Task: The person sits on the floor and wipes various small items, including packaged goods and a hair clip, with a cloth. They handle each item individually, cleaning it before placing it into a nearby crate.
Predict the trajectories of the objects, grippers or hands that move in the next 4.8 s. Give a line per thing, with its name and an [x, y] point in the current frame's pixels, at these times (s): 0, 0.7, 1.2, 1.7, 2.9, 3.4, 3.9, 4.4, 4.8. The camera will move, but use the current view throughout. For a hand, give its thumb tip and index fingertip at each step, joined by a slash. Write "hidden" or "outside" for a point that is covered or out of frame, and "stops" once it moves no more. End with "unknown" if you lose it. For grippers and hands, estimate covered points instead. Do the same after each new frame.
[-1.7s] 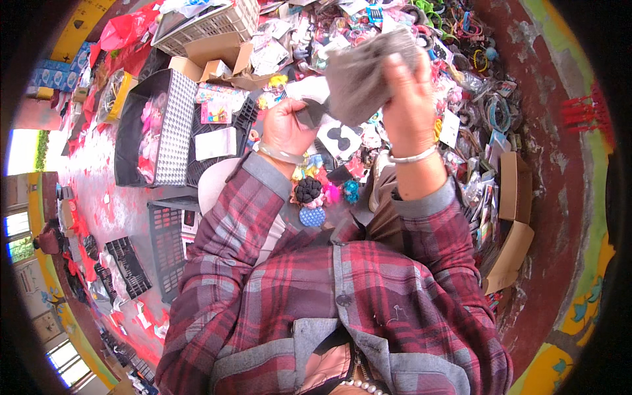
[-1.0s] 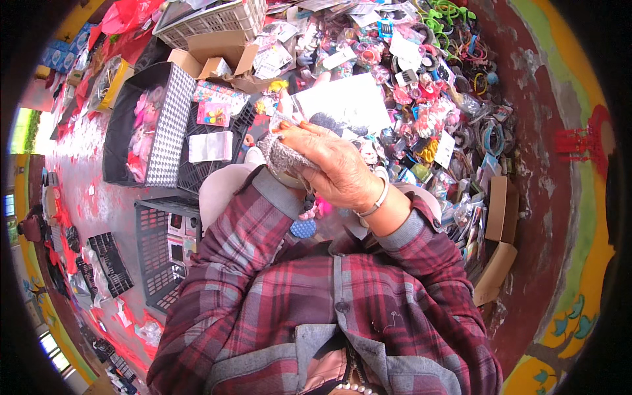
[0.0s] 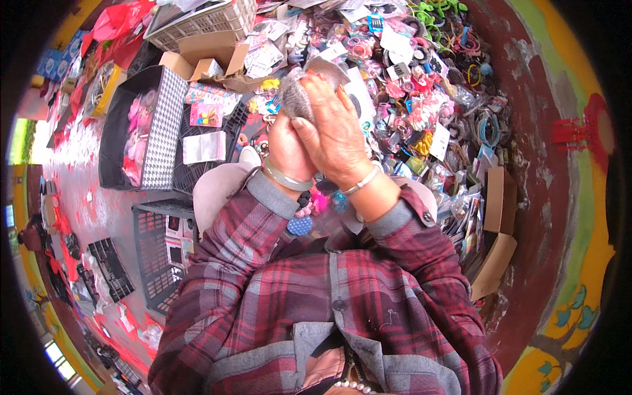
gray-brown wiping cloth: [301, 91] [370, 114] [410, 89] [294, 135] [318, 167] [371, 94] [276, 119] [312, 86] [333, 80]
white packet with black bow hair clip: [354, 97] [322, 111] [362, 82] [297, 92] [332, 119] [330, 139] [314, 98] [304, 129] [315, 132]
left hand: [287, 96]/[316, 77] [272, 86]/[312, 73] [249, 89]/[271, 81] [265, 87]/[288, 71] [321, 123]/[338, 126] [324, 119]/[339, 104] [244, 96]/[291, 81] [268, 92]/[306, 77] [304, 109]/[326, 96]
right hand: [303, 117]/[310, 81] [375, 76]/[365, 71] [393, 80]/[399, 69] [315, 141]/[304, 120] [332, 172]/[315, 159] [379, 91]/[381, 70] [282, 158]/[277, 114] [320, 111]/[331, 78] [343, 90]/[349, 70]

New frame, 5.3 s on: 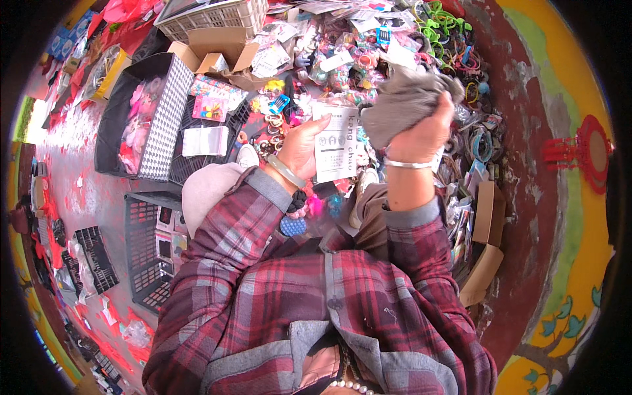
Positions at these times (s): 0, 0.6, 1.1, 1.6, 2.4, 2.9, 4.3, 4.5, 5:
gray-brown wiping cloth: [403, 101] [298, 94] [307, 91] [351, 145] [259, 187] [196, 220] [269, 192] [301, 175] [390, 158]
white packet with black bow hair clip: [336, 143] hidden hidden [262, 121] [172, 201] [149, 236] [192, 271] [197, 268] hidden
left hand: [323, 113]/[342, 109] [265, 86]/[300, 75] [273, 96]/[302, 86] [218, 104]/[239, 76] [181, 230]/[165, 220] [155, 255]/[150, 250] [199, 271]/[196, 268] [191, 269]/[190, 267] [142, 187]/[142, 181]
right hand: [443, 94]/[426, 77] [297, 139]/[295, 106] [305, 132]/[302, 101] [355, 116]/[352, 98] [246, 181]/[212, 173] [186, 211]/[169, 191] [255, 162]/[255, 154] [295, 131]/[295, 128] [405, 122]/[400, 117]

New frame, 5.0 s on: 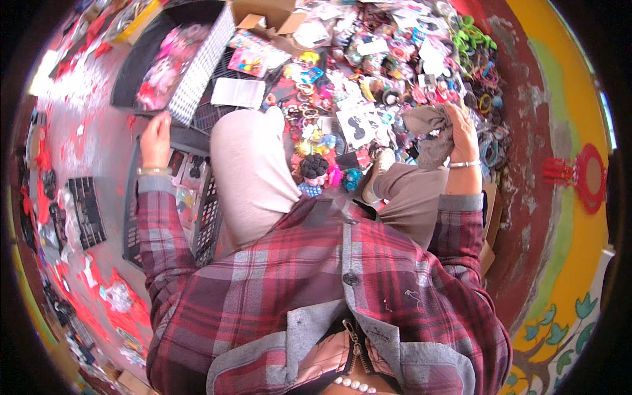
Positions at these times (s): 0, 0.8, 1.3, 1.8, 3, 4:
gray-brown wiping cloth: [429, 133] [449, 142] [448, 143] [438, 125] [375, 57] [390, 75]
white packet with black bow hair clip: [357, 126] [357, 126] [356, 125] [363, 120] [392, 38] [401, 93]
left hand: [167, 123]/[167, 118] [336, 132]/[330, 134] [332, 132]/[330, 133] [345, 117]/[346, 115] [341, 36]/[373, 37] [377, 70]/[388, 66]
right hand: [447, 105]/[442, 101] [483, 131]/[477, 125] [479, 129]/[473, 125] [470, 110]/[460, 104] [366, 84]/[367, 55] [397, 59]/[397, 52]

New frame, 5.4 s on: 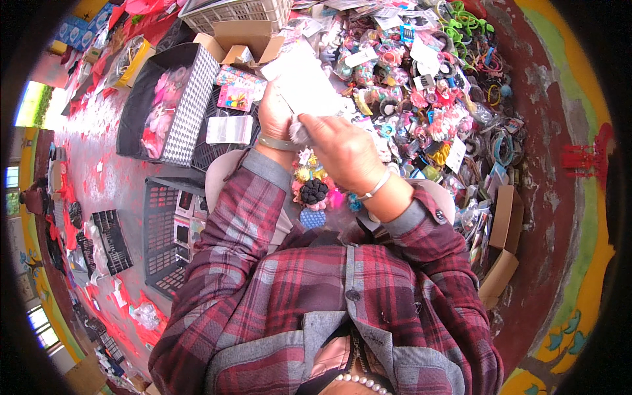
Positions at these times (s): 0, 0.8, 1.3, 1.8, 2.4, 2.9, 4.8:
gray-brown wiping cloth: [299, 131] [320, 86] [313, 99] [310, 105] [359, 109] [342, 116] [379, 171]
white packet with black bow hair clip: [304, 84] [329, 131] [315, 100] [301, 72] [316, 100] [300, 82] [214, 266]
left hand: [282, 73]/[306, 62] [297, 83]/[334, 73] [290, 84]/[327, 76] [284, 77]/[309, 68] [286, 75]/[318, 65] [282, 80]/[304, 71] [219, 282]/[216, 280]
right hand: [319, 140]/[309, 116] [328, 98]/[331, 73] [313, 117]/[314, 84] [303, 134]/[309, 96] [367, 84]/[359, 83] [353, 93]/[344, 87] [369, 142]/[369, 138]

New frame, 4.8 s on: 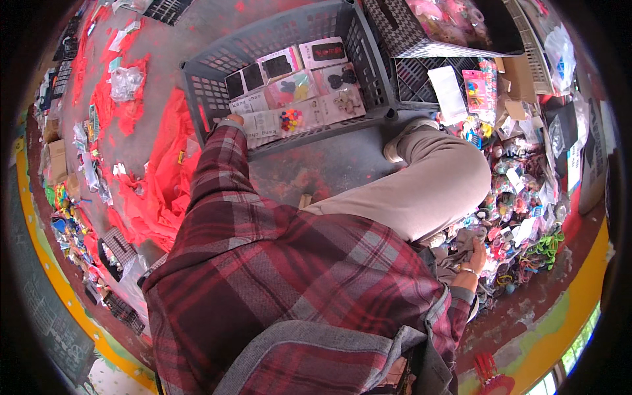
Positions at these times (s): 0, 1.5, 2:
white packet with black bow hair clip: [252, 117] [247, 108] [252, 104]
left hand: [238, 134]/[237, 128] [248, 117]/[243, 115] [239, 113]/[238, 113]

